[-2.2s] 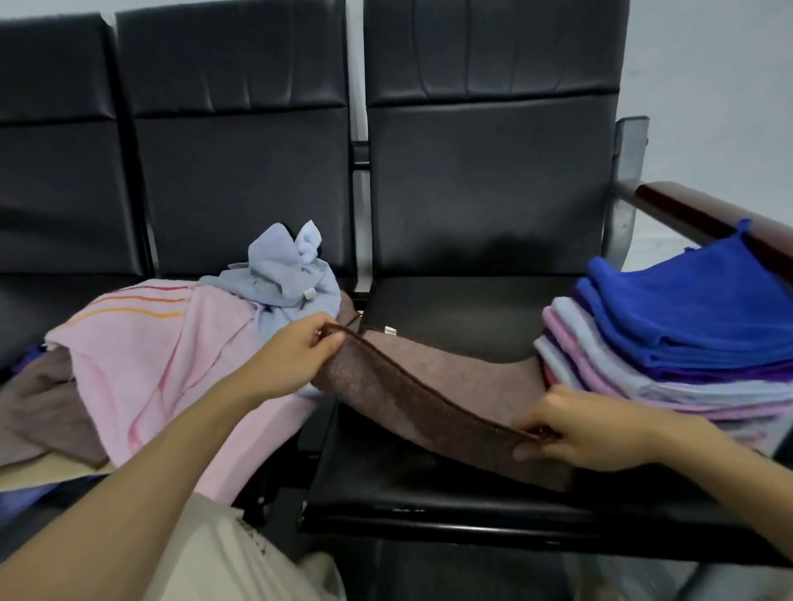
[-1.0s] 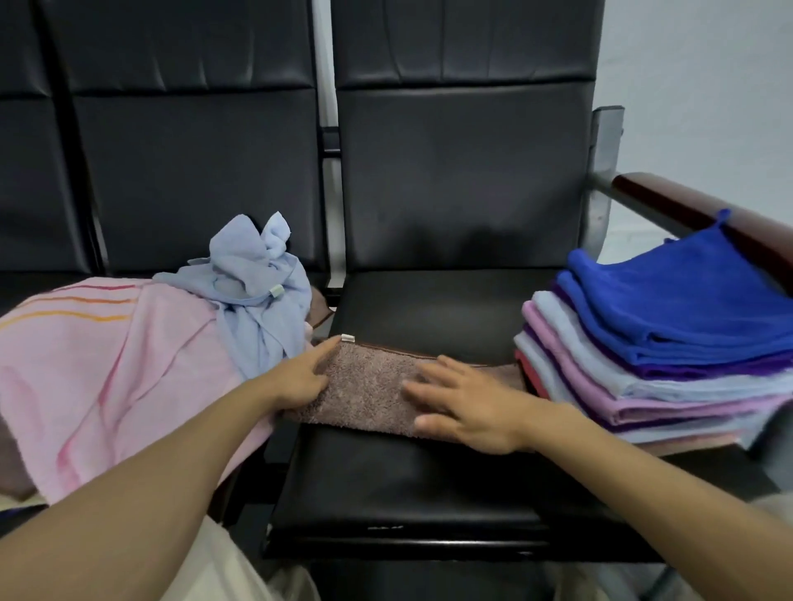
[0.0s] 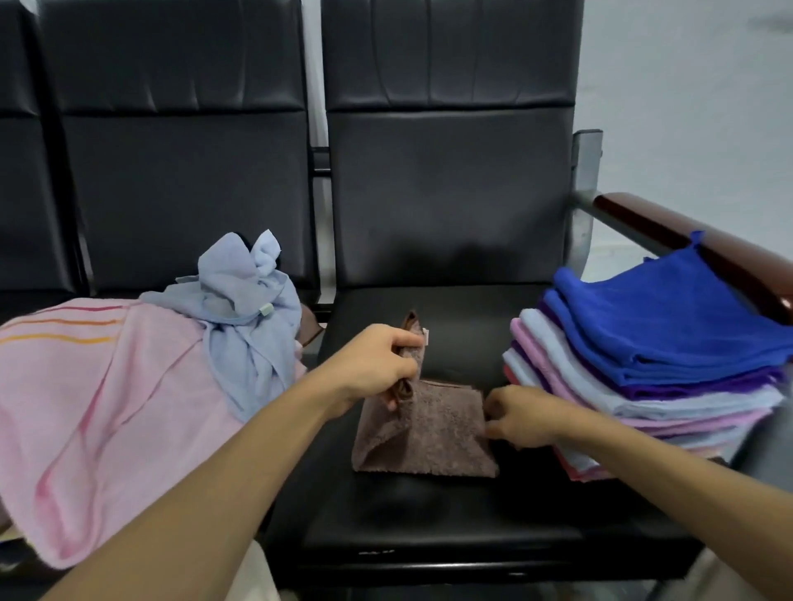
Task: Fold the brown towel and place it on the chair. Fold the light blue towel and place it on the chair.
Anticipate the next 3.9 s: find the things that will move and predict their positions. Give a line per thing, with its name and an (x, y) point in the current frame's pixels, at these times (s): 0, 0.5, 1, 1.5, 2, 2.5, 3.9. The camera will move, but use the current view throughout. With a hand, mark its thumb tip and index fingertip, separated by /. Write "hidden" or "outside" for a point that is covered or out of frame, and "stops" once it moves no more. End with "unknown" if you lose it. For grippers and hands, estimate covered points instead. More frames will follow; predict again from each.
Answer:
brown towel: (419, 427) (440, 445) (428, 420) (593, 262) (647, 309) (631, 316) hidden
left hand: (407, 369)/(426, 336) (451, 402)/(460, 369) (396, 411)/(384, 415) (532, 269)/(526, 271) (615, 308)/(602, 317) (534, 275)/(533, 282) (163, 328)/(180, 332)
right hand: (479, 429)/(486, 427) (481, 405)/(477, 418) (453, 413)/(469, 418) (635, 240)/(645, 239) (705, 303)/(704, 287) (619, 267)/(610, 241) (258, 259)/(249, 258)

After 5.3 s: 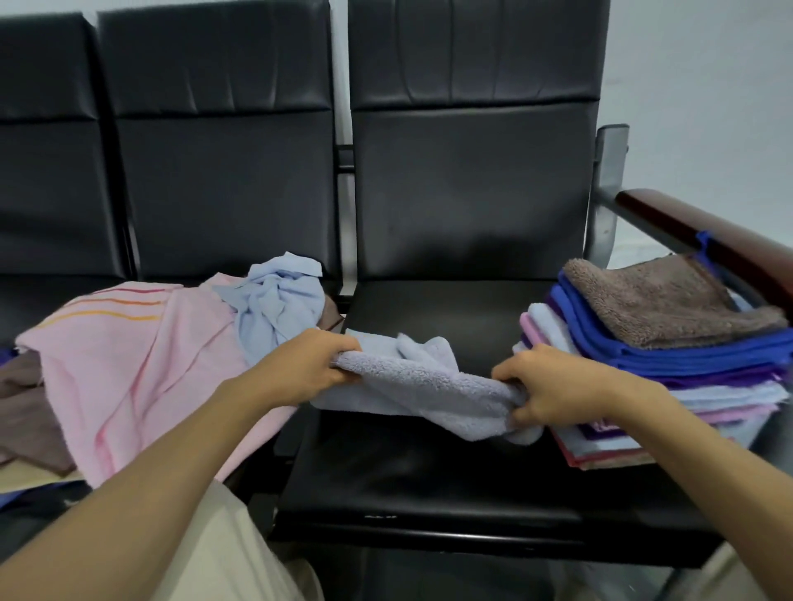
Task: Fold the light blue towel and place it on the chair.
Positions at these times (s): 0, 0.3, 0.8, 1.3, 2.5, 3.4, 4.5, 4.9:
small fluffy light blue towel: (424, 384) (415, 355) (415, 299) (425, 411) (404, 399) (401, 411) (408, 414) (408, 388)
left hand: (355, 372)/(355, 374) (338, 343)/(343, 352) (327, 254)/(335, 258) (329, 408)/(318, 406) (343, 381)/(354, 359) (305, 337)/(332, 314) (373, 384)/(361, 373) (381, 379)/(366, 376)
right hand: (509, 419)/(518, 403) (498, 327)/(507, 325) (519, 275)/(497, 260) (511, 463)/(520, 449) (445, 419)/(451, 386) (457, 384)/(460, 368) (451, 414)/(461, 421) (449, 370)/(449, 361)

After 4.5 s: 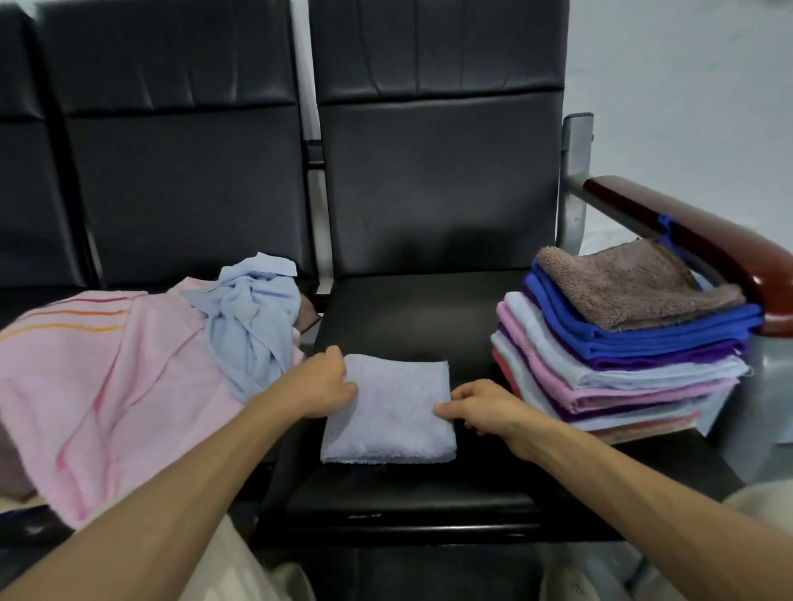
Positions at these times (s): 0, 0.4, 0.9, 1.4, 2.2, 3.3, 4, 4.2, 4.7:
small fluffy light blue towel: (390, 410) (389, 384) (579, 244) (595, 276) hidden (638, 271) stops
large light blue towel: (253, 322) (253, 322) (253, 322) (253, 322) (253, 322) (411, 341) (429, 398) (422, 400) (439, 379)
left hand: (352, 383)/(339, 373) (359, 377)/(345, 376) (554, 233)/(538, 237) (578, 271)/(576, 274) (174, 342)/(198, 336) (316, 344)/(312, 303) (342, 363)/(362, 363) (334, 333)/(344, 337) (352, 322)/(369, 284)
right hand: (431, 408)/(442, 414) (428, 364)/(428, 355) (659, 217)/(655, 213) (693, 237)/(672, 209) (269, 377)/(264, 375) (389, 242)/(395, 270) (450, 360)/(466, 383) (430, 413)/(465, 416) (467, 349)/(465, 350)

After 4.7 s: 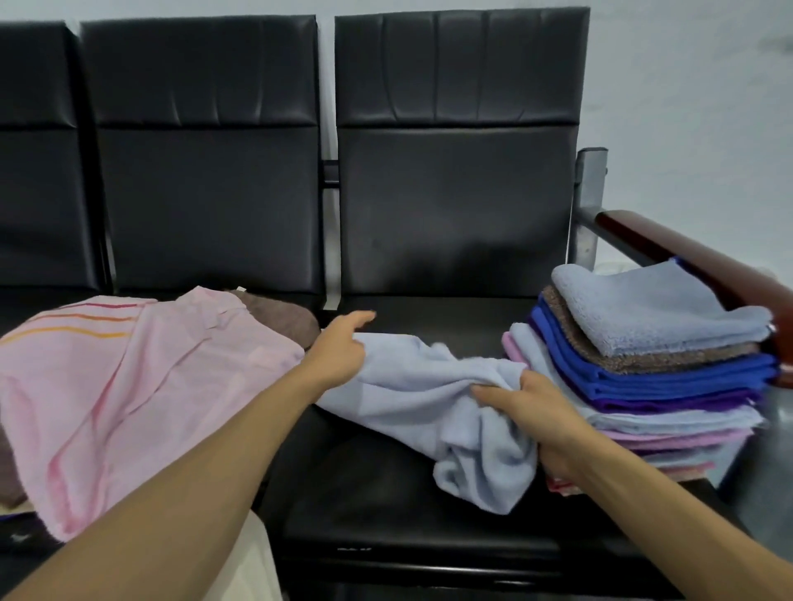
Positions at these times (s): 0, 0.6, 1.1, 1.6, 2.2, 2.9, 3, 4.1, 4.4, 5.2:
large light blue towel: (440, 406) (448, 390) (446, 397) (446, 422) (436, 387) (418, 285) (419, 288) (407, 317) (406, 312) (409, 277)
left hand: (355, 343)/(374, 306) (328, 399)/(319, 396) (356, 306)/(355, 280) (381, 411)/(353, 415) (299, 265)/(317, 288) outside outside (136, 23)/(155, 100) (162, 85)/(156, 106) (169, 47)/(175, 58)
right hand: (469, 380)/(467, 380) (484, 343)/(482, 338) (475, 361)/(464, 367) (479, 360)/(473, 371) (495, 309)/(477, 324) (635, 19)/(654, 84) outside/(653, 48) outside/(621, 48) (609, 42)/(628, 47) outside

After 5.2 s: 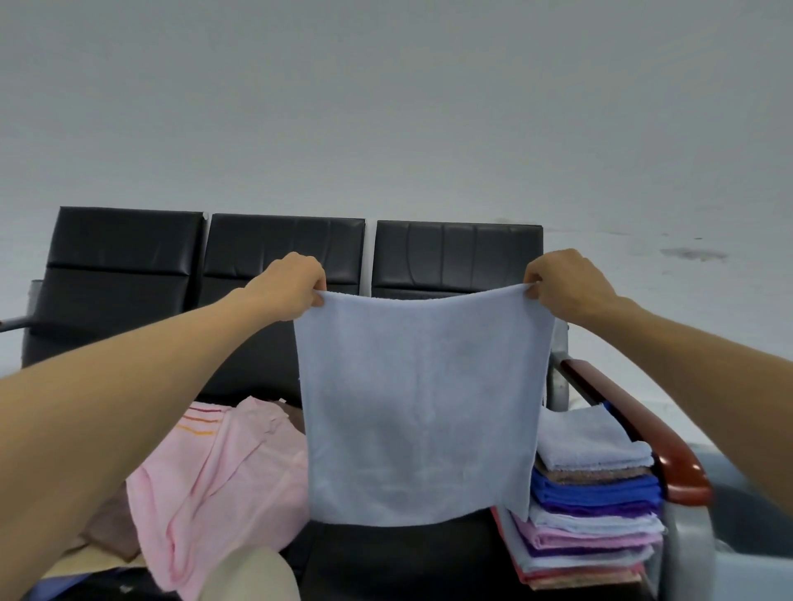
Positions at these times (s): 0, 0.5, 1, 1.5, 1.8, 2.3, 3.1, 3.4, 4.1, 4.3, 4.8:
large light blue towel: (421, 406) (418, 397) (410, 405) (405, 483) (400, 489) (393, 515) (386, 518) (394, 536) (388, 539) (375, 532) (408, 529)
left hand: (318, 294)/(317, 295) (283, 291)/(296, 295) (289, 287)/(289, 299) (318, 374)/(327, 374) (324, 415)/(329, 414) (297, 493)/(300, 493) (323, 519)/(339, 511) (321, 506)/(325, 490) (318, 518)/(329, 500) (316, 501)/(326, 469) (405, 482)/(415, 446)
right hand: (538, 283)/(531, 286) (546, 281)/(526, 278) (532, 288)/(532, 299) (492, 376)/(485, 385) (481, 415)/(475, 422) (492, 494)/(487, 505) (415, 556)/(410, 508) (435, 584)/(421, 529) (427, 580)/(412, 526) (400, 572)/(391, 519) (464, 490)/(459, 479)

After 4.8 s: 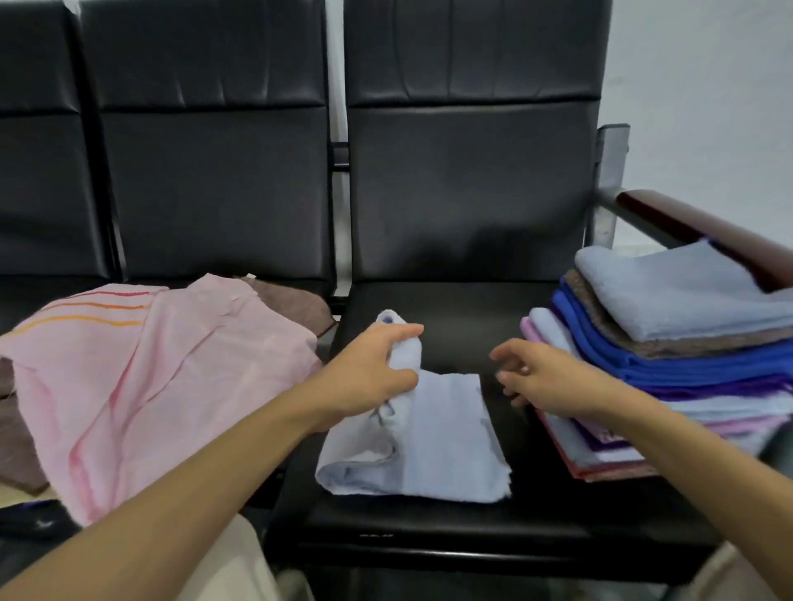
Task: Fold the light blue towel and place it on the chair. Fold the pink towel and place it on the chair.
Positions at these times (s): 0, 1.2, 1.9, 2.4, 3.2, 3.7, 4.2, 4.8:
large light blue towel: (419, 434) (415, 418) (679, 214) (668, 283) (652, 279) stops
pink striped towel: (84, 378) (84, 378) (84, 378) (84, 378) (84, 378) (80, 350) (104, 335) (350, 399)
left hand: (411, 368)/(422, 318) (369, 396)/(365, 387) (592, 196)/(579, 193) (619, 280)/(583, 267) (193, 329)/(218, 327) (62, 378)/(82, 356) (164, 345)/(114, 331) (335, 309)/(343, 309)
right hand: (494, 371)/(484, 356) (445, 413)/(445, 403) (747, 172)/(716, 147) (705, 279)/(691, 240) (286, 324)/(293, 309) (165, 357)/(170, 368) (215, 277)/(198, 269) (487, 310)/(479, 307)

